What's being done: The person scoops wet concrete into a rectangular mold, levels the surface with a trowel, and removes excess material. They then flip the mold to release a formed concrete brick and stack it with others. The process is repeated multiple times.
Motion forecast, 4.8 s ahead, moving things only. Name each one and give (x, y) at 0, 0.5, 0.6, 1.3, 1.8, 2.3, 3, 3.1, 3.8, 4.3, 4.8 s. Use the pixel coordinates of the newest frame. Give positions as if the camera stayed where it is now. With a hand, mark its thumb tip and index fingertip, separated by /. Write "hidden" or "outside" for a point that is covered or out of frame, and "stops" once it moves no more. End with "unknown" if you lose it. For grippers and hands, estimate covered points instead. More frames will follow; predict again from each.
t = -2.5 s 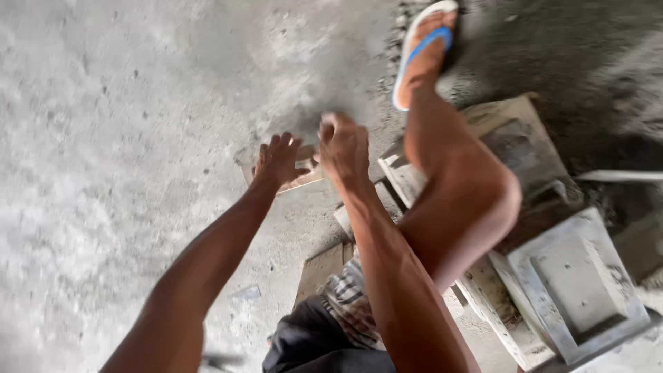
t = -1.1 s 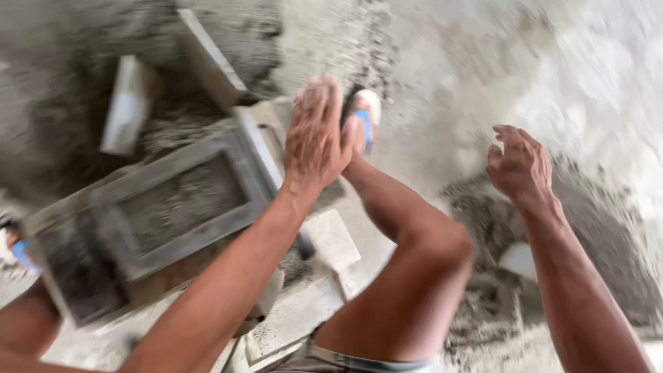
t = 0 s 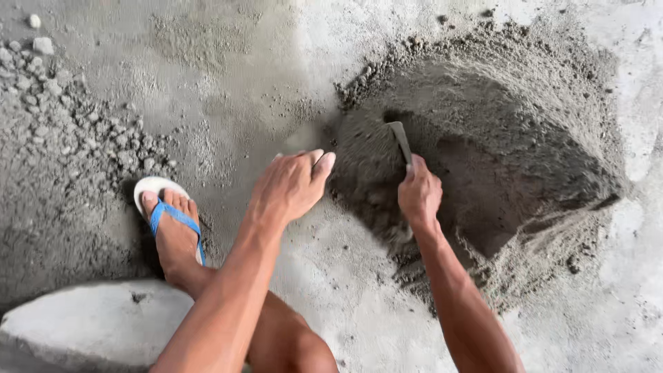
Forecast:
rectangular steel trowel: (402, 143) (368, 63) (369, 93) (341, 140) (342, 158) (460, 331) (420, 326) (393, 335) (432, 272) (287, 208) outside
left hand: (334, 162)/(324, 161) (288, 116)/(291, 141) (280, 116)/(281, 140) (242, 167)/(247, 184) (302, 176)/(302, 196) (430, 277)/(416, 275) (417, 268)/(405, 270) (418, 271)/(405, 272) (444, 276)/(436, 261) outside outside
right hand: (413, 175)/(413, 164) (388, 79)/(379, 71) (383, 101)/(372, 98) (356, 156)/(344, 147) (349, 176)/(340, 161) (483, 347)/(499, 342) (431, 342)/(444, 340) (396, 358)/(412, 352) (422, 303)/(430, 297) (298, 264)/(308, 248) outside

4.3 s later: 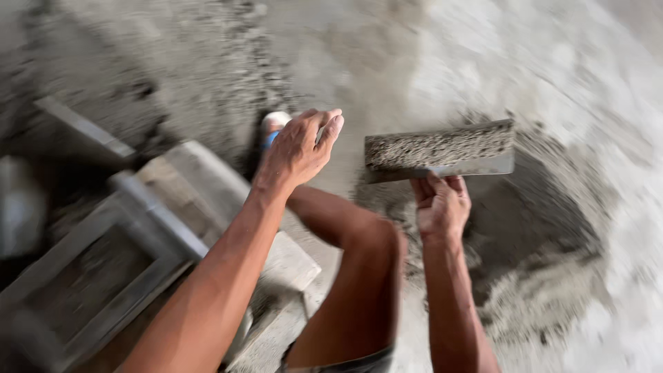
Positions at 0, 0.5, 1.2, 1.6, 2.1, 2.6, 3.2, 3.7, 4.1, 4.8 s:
rectangular steel trowel: (439, 151) (159, 240) (48, 245) (56, 301) (95, 257) (45, 242) (124, 245) (19, 313) (91, 276) (100, 208)
left hand: (338, 124)/(341, 122) outside outside outside outside outside outside outside outside outside
right hand: (432, 181)/(444, 175) (172, 273)/(187, 251) (62, 246)/(79, 223) (65, 308)/(81, 263) (100, 261)/(109, 202) (55, 235)/(68, 229) (122, 262)/(152, 238) (29, 328)/(51, 306) (99, 285)/(110, 243) (129, 203)/(133, 191)

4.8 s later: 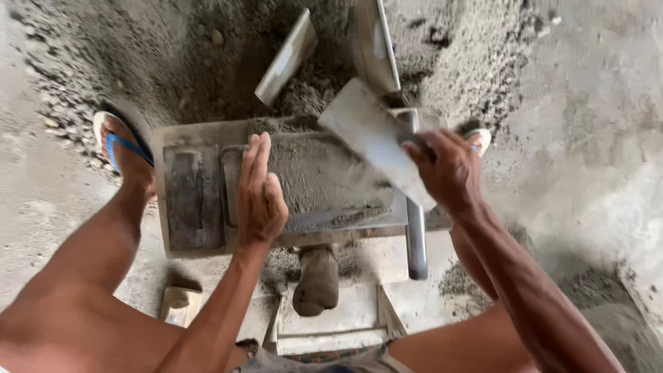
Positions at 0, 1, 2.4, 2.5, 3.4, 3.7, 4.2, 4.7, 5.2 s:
rectangular steel trowel: (375, 140) (353, 175) (395, 163) (410, 145) (402, 172) (299, 193) (385, 167) outside (594, 338)
left hand: (271, 184)/(270, 144) (171, 206)/(181, 159) (270, 188)/(273, 146) (269, 185)/(272, 145) (275, 188)/(269, 151) (274, 196)/(260, 156) (295, 152)/(339, 121) outside (560, 209)/(561, 198)
right hand: (407, 156)/(415, 148) (350, 196)/(363, 200) (405, 185)/(422, 199) (416, 169)/(429, 180) (415, 200)/(424, 193) (304, 232)/(307, 219) (404, 223)/(405, 209) outside (592, 267)/(601, 249)

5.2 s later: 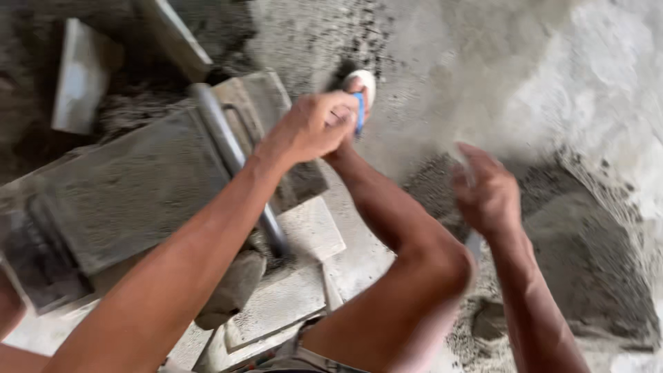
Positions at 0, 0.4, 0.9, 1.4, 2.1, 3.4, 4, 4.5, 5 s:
dark metal mold lid: (36, 261) (36, 261) (36, 261) (20, 246) (131, 190) (123, 193) stops
steel pipe: (240, 169) (240, 169) (240, 169) (240, 169) (240, 172) (123, 241) (137, 240) (147, 232) (92, 246)
left hand: (355, 127)/(363, 114) (146, 50)/(169, 40) outside/(26, 114) (8, 236)/outside (135, 217)/(103, 180) (115, 249)/(57, 180) (111, 252)/(64, 189) (110, 248)/(60, 189) (100, 250)/(53, 196)
right hand: (453, 173)/(458, 150) (269, 136)/(244, 109) (74, 143)/(115, 153) (37, 260)/(25, 248) (246, 180)/(250, 190) (58, 240)/(102, 252) (91, 220)/(122, 241) (104, 219)/(145, 243) (44, 237)/(81, 267)

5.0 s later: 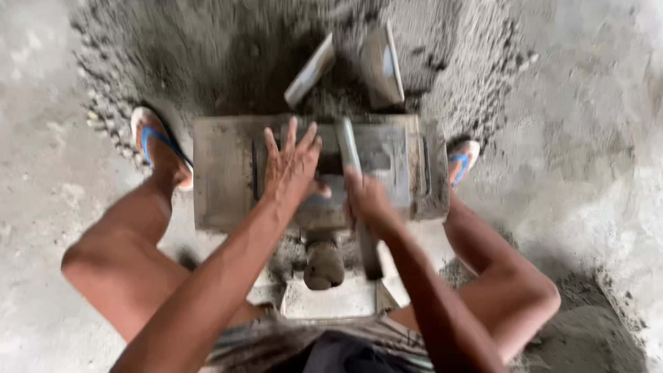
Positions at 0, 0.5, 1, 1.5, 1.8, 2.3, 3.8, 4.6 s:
metal brick mold with handles: (338, 166) (338, 166) (338, 166) (338, 166) (338, 166) (344, 176) (345, 292) (325, 248)
dark metal mold lid: (336, 164) (336, 164) (336, 164) (336, 164) (336, 164) (336, 164) (344, 299) (335, 293)
steel pipe: (358, 197) (365, 189) (365, 204) (363, 209) (365, 211) (443, 182) (431, 172) (431, 172)
left hand: (327, 200)/(320, 154) (331, 204)/(319, 152) (329, 206)/(320, 152) (332, 204)/(319, 151) (333, 203)/(320, 150) (270, 135)/(267, 143) (264, 257)/(267, 275) (269, 255)/(268, 259)
right hand: (352, 180)/(347, 207) (360, 172)/(352, 197) (357, 183)/(356, 210) (357, 185)/(355, 213) (365, 188)/(355, 212) (431, 175)/(442, 187) (413, 259)/(393, 266) (400, 246)/(397, 251)

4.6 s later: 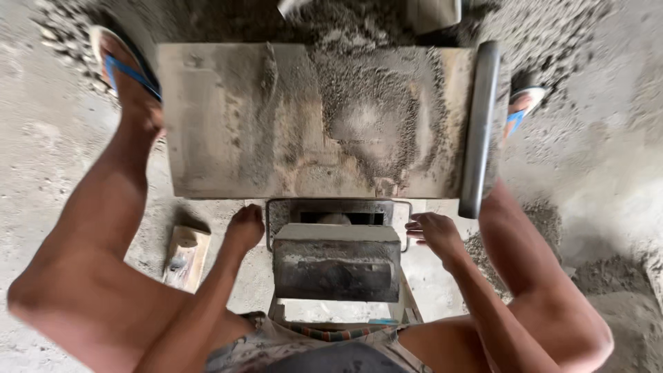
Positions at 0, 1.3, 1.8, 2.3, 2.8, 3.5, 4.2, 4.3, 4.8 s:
dark metal mold lid: (335, 269) (159, 128) (161, 169) (161, 169) (161, 169) hidden hidden hidden hidden
gray concrete brick: (336, 234) (336, 234) (336, 234) (335, 264) outside hidden hidden hidden hidden
left hand: (263, 217)/(263, 219) (229, 151)/(182, 138) (216, 179)/(208, 173) (245, 245)/(271, 248) unknown
right hand: (420, 223)/(415, 227) (207, 127)/(181, 84) (319, 153)/(317, 156) (400, 258)/(383, 259) unknown

